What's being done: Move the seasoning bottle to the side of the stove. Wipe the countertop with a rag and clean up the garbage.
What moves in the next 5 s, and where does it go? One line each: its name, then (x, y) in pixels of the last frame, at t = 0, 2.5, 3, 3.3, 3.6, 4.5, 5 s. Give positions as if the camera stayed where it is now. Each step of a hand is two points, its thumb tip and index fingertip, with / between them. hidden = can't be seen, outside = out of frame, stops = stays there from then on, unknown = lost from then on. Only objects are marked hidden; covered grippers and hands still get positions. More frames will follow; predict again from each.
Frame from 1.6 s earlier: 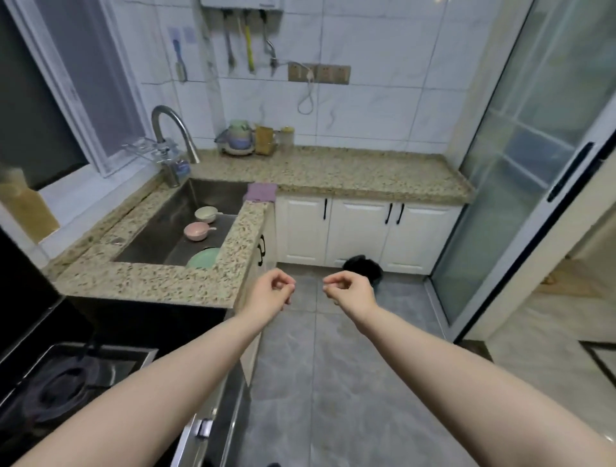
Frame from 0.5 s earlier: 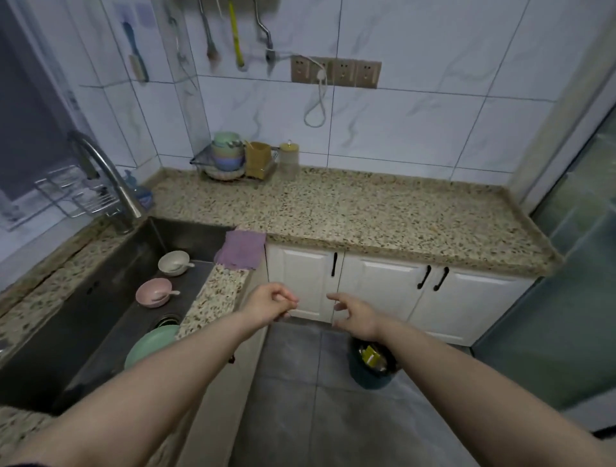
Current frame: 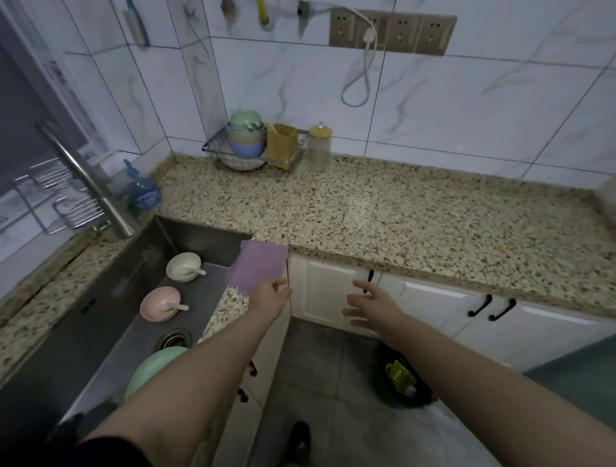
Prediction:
purple rag: (259, 265) outside (614, 230) (586, 216) (566, 207) (569, 208) (551, 209)
left hand: (291, 290)/(287, 286) outside (614, 227)/(600, 223) (567, 216)/(550, 218) (528, 210)/(518, 202) (506, 204)/(492, 194) (504, 203)/(492, 193)
right hand: (347, 301)/(351, 285) outside unknown

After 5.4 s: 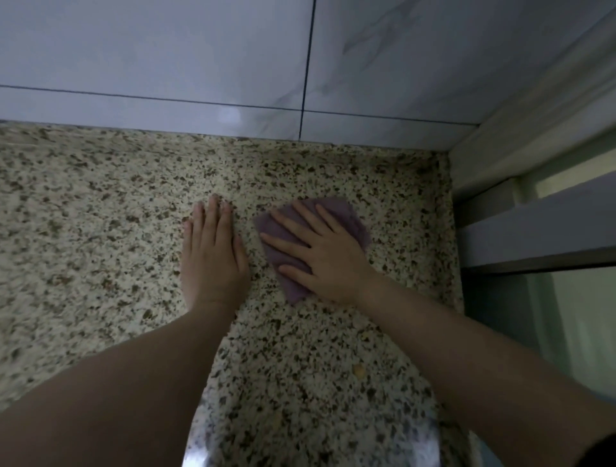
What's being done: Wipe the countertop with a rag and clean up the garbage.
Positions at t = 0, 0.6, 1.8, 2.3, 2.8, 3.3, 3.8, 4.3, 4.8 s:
purple rag: (310, 246) (396, 251) (266, 403) (291, 384) (417, 395) (395, 343) (380, 347) (392, 217) (285, 287)
left hand: (235, 236)/(220, 203) (236, 234)/(221, 203) (97, 361)/(113, 319) (94, 404)/(90, 362) (99, 404)/(92, 360) (99, 405)/(92, 361) (104, 399)/(95, 355) (104, 396)/(98, 351) (103, 399)/(95, 355)
right hand: (283, 264)/(269, 229) (375, 237)/(359, 217) (223, 400)/(220, 358) (309, 361)/(283, 348) (436, 380)/(401, 354) (373, 331)/(379, 296) (358, 333)/(362, 300) (368, 209)/(378, 186) (254, 284)/(255, 250)

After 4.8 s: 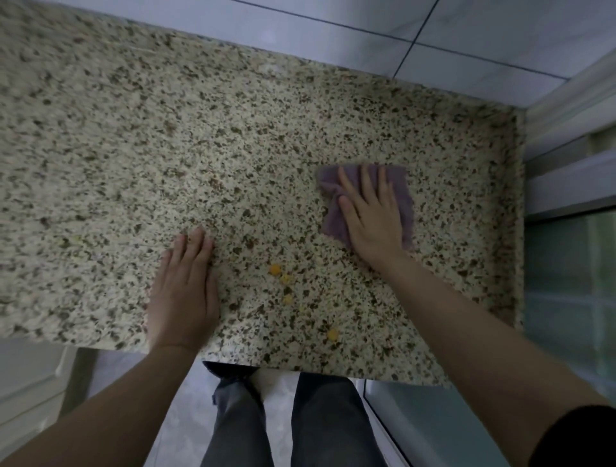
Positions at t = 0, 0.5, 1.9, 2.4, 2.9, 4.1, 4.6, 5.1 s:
purple rag: (368, 205) (319, 121) (383, 235) (453, 340) (338, 323) (219, 293) (208, 298) (197, 324)
left hand: (214, 271)/(205, 237) (215, 271)/(203, 236) (208, 274)/(199, 241) (211, 272)/(200, 240) (211, 271)/(201, 238) (86, 311)/(113, 307) (108, 333)/(140, 325) (127, 367)/(157, 366)
right hand: (343, 198)/(343, 171) (296, 115)/(294, 92) (426, 217)/(388, 216) (462, 325)/(448, 312) (322, 308)/(330, 278) (194, 285)/(202, 250) (174, 303)/(182, 265) (175, 323)/(173, 305)

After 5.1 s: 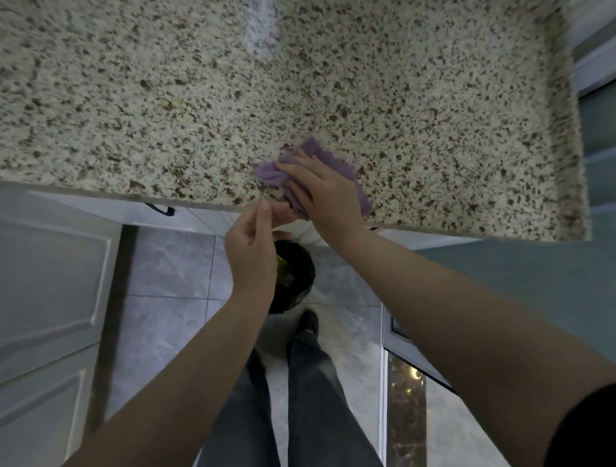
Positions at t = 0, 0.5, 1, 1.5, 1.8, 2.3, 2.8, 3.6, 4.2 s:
purple rag: (311, 178) (314, 196) (292, 259) (290, 278) (285, 288) (291, 277) (287, 276) (279, 274) (291, 280)
left hand: (262, 204)/(285, 209) (282, 244)/(298, 246) (286, 259)/(309, 261) (282, 268)/(282, 267) (271, 274)/(265, 271) (290, 274)/(289, 275) (281, 272)/(283, 266) (283, 268)/(277, 261) (281, 267)/(272, 247)
right hand: (291, 176)/(286, 161) (300, 184)/(301, 167) (299, 252)/(301, 239) (296, 255)/(281, 260) (296, 287)/(293, 279) (293, 281)/(291, 271) (285, 283)/(284, 274) (293, 267)/(290, 269) (307, 277)/(298, 269)

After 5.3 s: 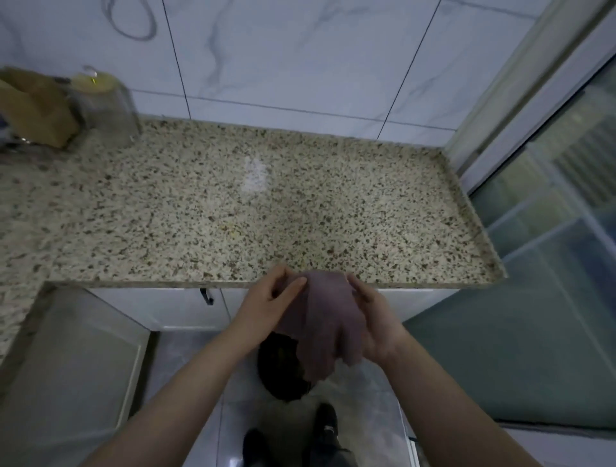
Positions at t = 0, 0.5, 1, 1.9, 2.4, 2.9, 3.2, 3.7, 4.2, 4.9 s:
purple rag: (324, 318) (364, 306) (406, 277) (429, 226) (421, 179) (374, 170) (380, 190) (352, 164) (348, 194) (318, 189)
left hand: (302, 279)/(295, 292) (346, 265)/(340, 251) (342, 251)/(342, 251) (371, 202)/(361, 190) (366, 205)/(358, 191) (366, 203)/(359, 191) (365, 207)/(355, 194) (367, 199)/(358, 185) (287, 192)/(277, 179) (277, 197)/(272, 184)

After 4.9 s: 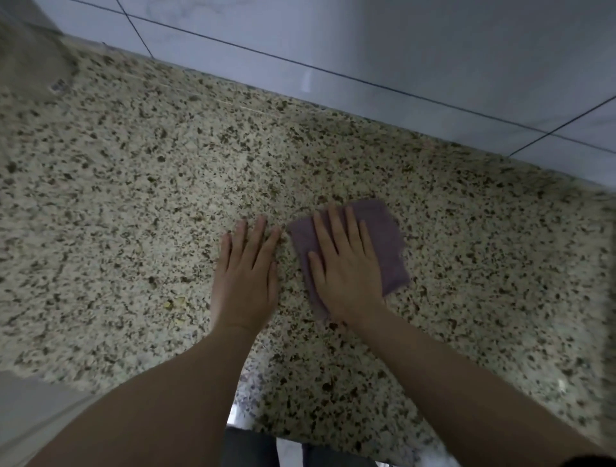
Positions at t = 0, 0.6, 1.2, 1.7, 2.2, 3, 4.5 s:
purple rag: (349, 255) (368, 294) (385, 351) (471, 414) (384, 411) (537, 420) (208, 357)
left hand: (270, 260)/(270, 227) (272, 261)/(271, 227) (272, 263)/(272, 231) (273, 263)/(271, 231) (275, 265)/(272, 231) (274, 262)/(274, 231) (25, 305)/(50, 291)
right hand: (316, 249)/(325, 214) (327, 298)/(341, 257) (343, 346)/(364, 307) (433, 388)/(457, 359) (348, 381)/(387, 358) (502, 383)/(532, 361) (163, 334)/(213, 303)

